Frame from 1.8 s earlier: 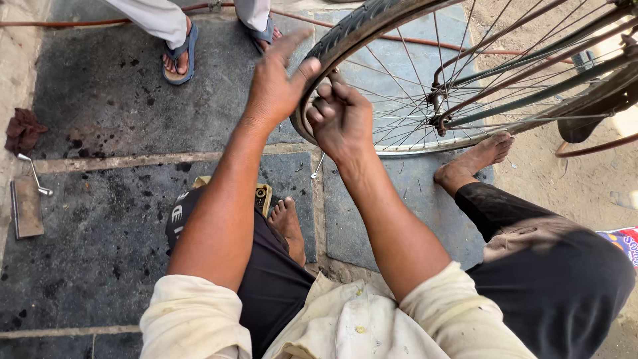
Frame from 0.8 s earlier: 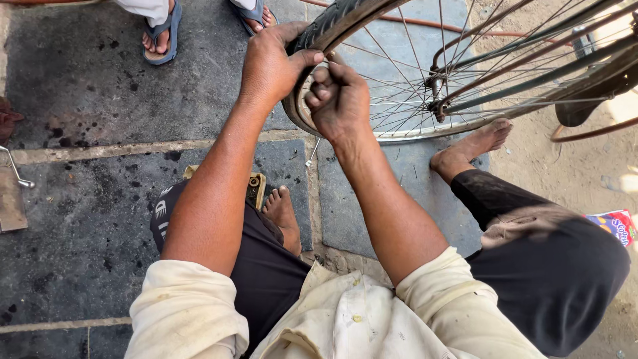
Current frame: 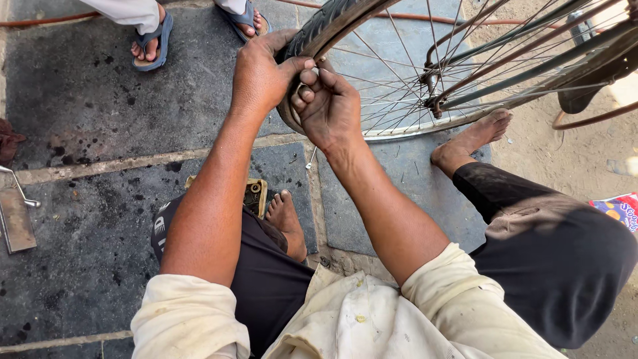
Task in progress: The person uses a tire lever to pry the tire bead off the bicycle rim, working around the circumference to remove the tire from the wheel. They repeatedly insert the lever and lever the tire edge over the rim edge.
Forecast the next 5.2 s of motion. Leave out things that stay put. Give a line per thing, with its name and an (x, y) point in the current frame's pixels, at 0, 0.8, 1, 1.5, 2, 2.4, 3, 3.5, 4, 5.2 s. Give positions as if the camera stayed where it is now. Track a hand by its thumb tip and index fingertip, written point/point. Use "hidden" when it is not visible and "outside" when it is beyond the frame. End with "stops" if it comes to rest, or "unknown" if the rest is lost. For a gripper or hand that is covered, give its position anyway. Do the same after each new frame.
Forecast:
bicycle wheel with black tire: (433, 86) (425, 86) (425, 83) (430, 83) (439, 86) (448, 87) (455, 86) (446, 85) stops
left hand: (311, 62)/(301, 34) (309, 40)/(301, 11) (281, 58)/(273, 46) (294, 105)/(267, 72) (300, 108)/(279, 80) (300, 157)/(302, 148) (306, 168)/(303, 164) (302, 173)/(296, 175) (318, 154)/(318, 153) (285, 137)/(286, 138)
right hand: (331, 77)/(320, 61) (408, 113)/(408, 116) (409, 119)/(410, 120) (368, 114)/(372, 114) (305, 109)/(307, 103) (316, 113)/(317, 106) (325, 123)/(324, 112) (336, 164)/(327, 159) (332, 159)/(332, 150) (313, 105)/(313, 112)

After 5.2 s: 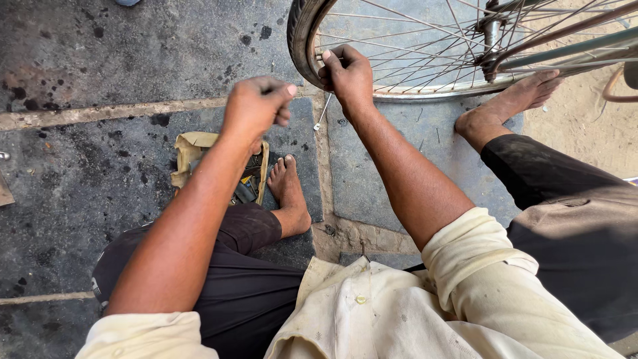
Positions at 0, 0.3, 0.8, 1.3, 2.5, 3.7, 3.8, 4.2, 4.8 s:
left hand: (293, 93)/(293, 95) (301, 90)/(305, 86) (298, 92)/(300, 86) (303, 109)/(308, 109) (308, 125)/(308, 121) (308, 132)/(309, 125) (307, 133)/(309, 127) (296, 148)/(299, 142) (330, 118)/(331, 111)
right hand: (326, 52)/(325, 60) (328, 82)/(327, 69) (336, 70)/(335, 64) (331, 57)/(328, 53) (325, 54)/(324, 62) (323, 55)/(323, 59) (323, 57)/(323, 63) (324, 53)/(326, 59) (398, 174)/(402, 173)

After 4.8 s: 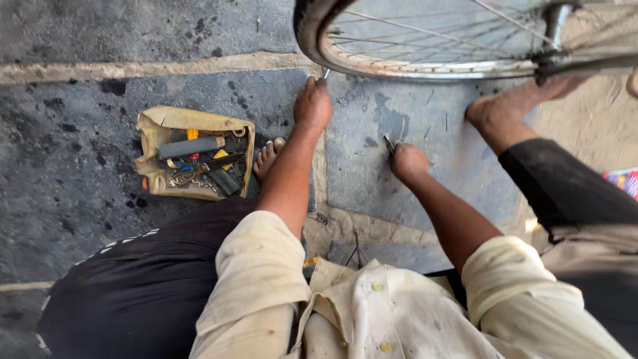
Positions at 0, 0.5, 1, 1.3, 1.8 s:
small silver wrench: (325, 75) (329, 92) (187, 150) hidden hidden
bent metal tire lever: (390, 146) (364, 125) hidden hidden hidden
left hand: (323, 88)/(324, 79) (334, 92)/(333, 93) (207, 130)/(213, 131) (194, 129)/(199, 139) (220, 92)/(211, 69)
right hand: (392, 152)/(396, 151) (360, 127)/(363, 123) (338, 146)/(331, 135) (443, 145)/(438, 113) (484, 174)/(502, 151)

